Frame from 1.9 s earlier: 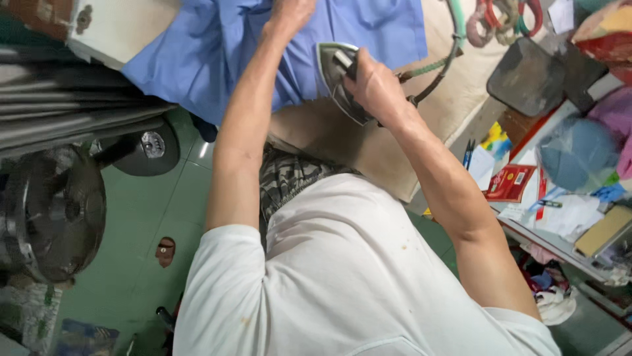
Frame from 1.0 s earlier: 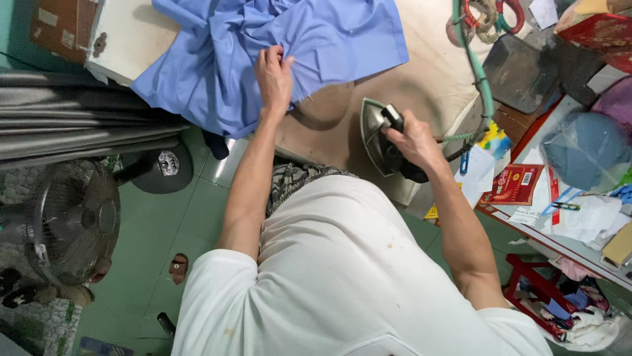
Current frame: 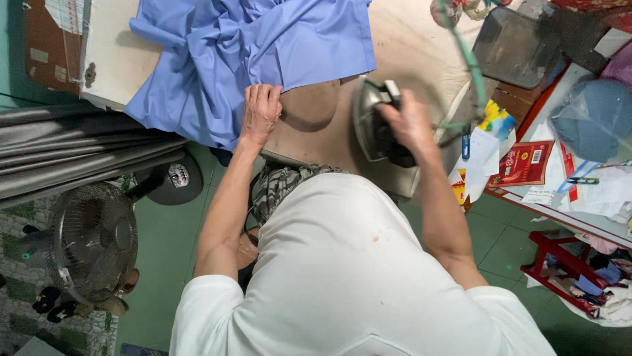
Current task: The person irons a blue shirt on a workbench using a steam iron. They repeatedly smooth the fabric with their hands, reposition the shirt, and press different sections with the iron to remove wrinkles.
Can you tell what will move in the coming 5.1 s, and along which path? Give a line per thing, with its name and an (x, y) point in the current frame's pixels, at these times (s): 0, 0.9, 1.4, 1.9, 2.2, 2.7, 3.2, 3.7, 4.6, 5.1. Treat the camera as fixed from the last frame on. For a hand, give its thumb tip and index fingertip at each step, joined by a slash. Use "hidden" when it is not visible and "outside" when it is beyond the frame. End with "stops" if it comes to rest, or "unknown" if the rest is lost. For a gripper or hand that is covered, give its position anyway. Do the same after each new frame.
blue shirt: (252, 54) (254, 46) (247, 43) (265, 7) (272, 15) (274, 25) (275, 32) (263, 36) (250, 29) (266, 35)
steam iron with green hose: (383, 121) (496, 69) (494, 70) (494, 70) (494, 70) (494, 70) (494, 70) (496, 69) (357, 131) (391, 144)
left hand: (277, 96)/(283, 89) (209, 94)/(190, 77) (194, 41)/(185, 30) outside (262, 85)/(271, 63) (238, 67)/(243, 55) (261, 90)/(272, 75) (313, 106)/(313, 89) (202, 48)/(204, 55) (326, 112)/(329, 96)
right hand: (380, 111)/(396, 107) (505, 35)/(521, 41) (264, 63)/(304, 48) (424, 35)/(440, 26) (337, 90)/(341, 68) (343, 76)/(340, 68) (363, 88)/(366, 79) (513, 50)/(547, 44) (374, 127)/(384, 128) (393, 145)/(406, 142)

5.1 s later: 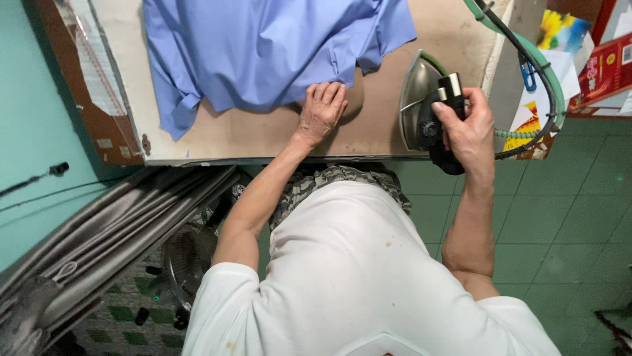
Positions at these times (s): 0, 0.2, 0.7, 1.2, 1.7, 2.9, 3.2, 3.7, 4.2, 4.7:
blue shirt: (272, 49) (275, 49) (263, 32) (262, 38) (258, 37) (262, 36) (264, 38) (259, 50) (249, 46) (246, 48)
steam iron with green hose: (434, 112) (428, 117) (441, 87) (446, 93) (446, 93) (446, 93) (446, 93) (444, 91) (350, 109) (349, 107)
left hand: (354, 100)/(352, 83) (357, 113)/(364, 104) (324, 23)/(328, 7) (238, 39)/(240, 41) (327, 69)/(325, 64) (316, 42)/(306, 27) (320, 34)/(312, 33) (328, 68)/(331, 64) (316, 56)/(317, 58) (311, 45)/(311, 36)
right hand: (437, 110)/(452, 100) (428, 113)/(443, 105) (444, 67)/(465, 64) (294, 136)/(298, 109) (306, 115)/(325, 84) (301, 117)/(317, 81) (365, 98)/(391, 76) (450, 79)/(466, 64) (340, 117)/(360, 110) (351, 112)/(367, 101)

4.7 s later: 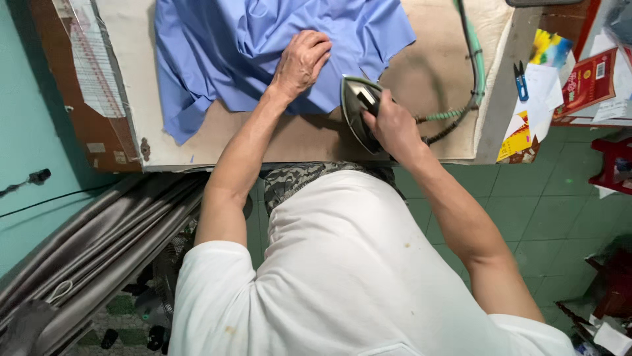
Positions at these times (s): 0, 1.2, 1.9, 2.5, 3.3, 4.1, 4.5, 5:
blue shirt: (272, 51) (269, 42) (266, 55) (312, 4) (317, 35) (327, 47) (330, 51) (332, 53)
steam iron with green hose: (367, 113) outside (570, 26) stops
left hand: (337, 51)/(338, 43) (303, 107)/(297, 96) (308, 118)/(293, 110) (252, 68)/(270, 66) (316, 85)/(312, 84) (319, 117)/(321, 103) (309, 48)/(315, 39) (342, 59)/(339, 59)
right hand: (366, 118)/(383, 108) outside (315, 73)/(318, 67) outside (393, 22)/(405, 29) (346, 117)/(341, 111) (353, 107)/(353, 97) (359, 111)/(355, 101)

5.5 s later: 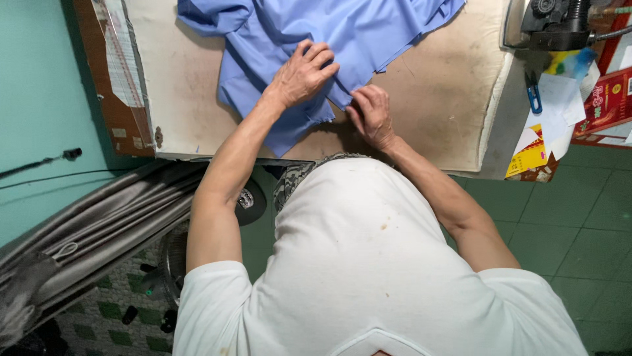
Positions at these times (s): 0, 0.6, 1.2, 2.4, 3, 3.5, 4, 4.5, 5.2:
blue shirt: (316, 49) (318, 51) (315, 52) (318, 59) (321, 49) (328, 61) stops
steam iron with green hose: (548, 20) (548, 20) (548, 20) (434, 75) (331, 95) (346, 100) (360, 106) (367, 105) (398, 98)
left hand: (334, 69)/(342, 65) (317, 52)/(325, 48) (338, 81)/(345, 63) (317, 83)/(322, 76) (306, 48)/(309, 35) (294, 59)/(291, 42) (322, 99)/(309, 83) (327, 98)/(306, 83) (341, 101)/(317, 82)
right hand: (344, 107)/(350, 90) (339, 104)/(345, 77) (328, 120)/(333, 82) (464, 38)/(475, 41) (344, 91)/(361, 83) (360, 108)/(371, 92) (371, 110)/(380, 94) (371, 114)/(383, 96) (400, 92)/(417, 84)

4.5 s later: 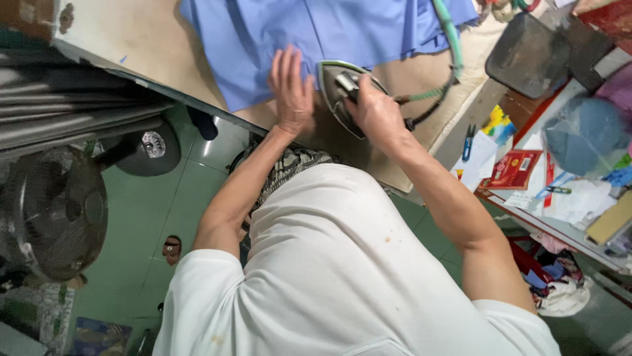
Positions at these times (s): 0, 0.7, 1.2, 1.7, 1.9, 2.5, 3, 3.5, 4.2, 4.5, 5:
blue shirt: (321, 35) (321, 35) (324, 28) (318, 20) (318, 13) (322, 11) (319, 18) (313, 24) (310, 25) (304, 25) (302, 25)
steam iron with green hose: (350, 97) (377, 103) (491, 112) (493, 118) stops
left hand: (313, 72)/(299, 45) (327, 81)/(311, 49) (254, 51)/(263, 40) outside outside (286, 102)/(289, 81) (306, 100)/(303, 93) (313, 33)/(317, 24) (345, 38)/(362, 19) (330, 61)/(332, 48) (330, 50)/(324, 28)
right hand: (346, 108)/(364, 95) (380, 99)/(396, 98) (507, 77)/(513, 89) (370, 50)/(366, 66) (398, 39)/(396, 44) (319, 89)/(331, 73) (308, 119)/(306, 111) (331, 103)/(356, 86) (335, 91)/(360, 72) (333, 98)/(344, 88) (316, 98)/(330, 79)

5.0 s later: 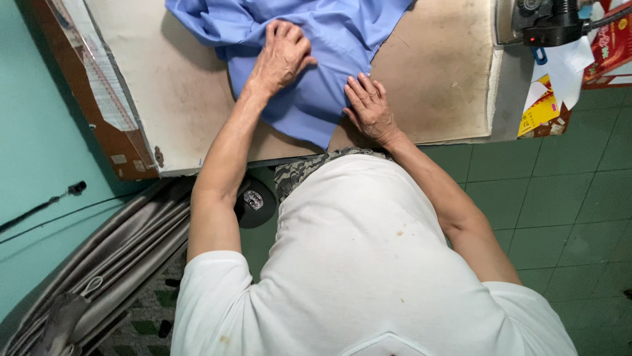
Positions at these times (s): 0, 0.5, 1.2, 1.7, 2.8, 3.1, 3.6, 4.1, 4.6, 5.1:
blue shirt: (296, 51) (299, 52) (301, 51) (304, 54) (313, 71) (310, 69) (303, 66) (292, 63) (298, 63) (310, 67)
steam iron with green hose: (538, 18) (538, 18) (538, 18) (538, 18) (533, 6) (540, 1) (374, 108) (336, 82) (350, 86) (389, 105)
left hand: (326, 61)/(310, 48) (336, 77)/(326, 65) (319, 61)/(311, 50) (321, 68)/(319, 51) (340, 87)/(331, 65) (357, 99)/(350, 76) (325, 71)/(324, 62) (292, 52)/(293, 36) (290, 50)/(294, 35) (298, 53)/(298, 35)
right hand: (338, 107)/(339, 84) (329, 116)/(333, 83) (324, 122)/(325, 78) (326, 122)/(327, 78) outside outside (371, 108)/(382, 92) (332, 84)/(344, 68) (351, 93)/(363, 78) (396, 115)/(409, 100)

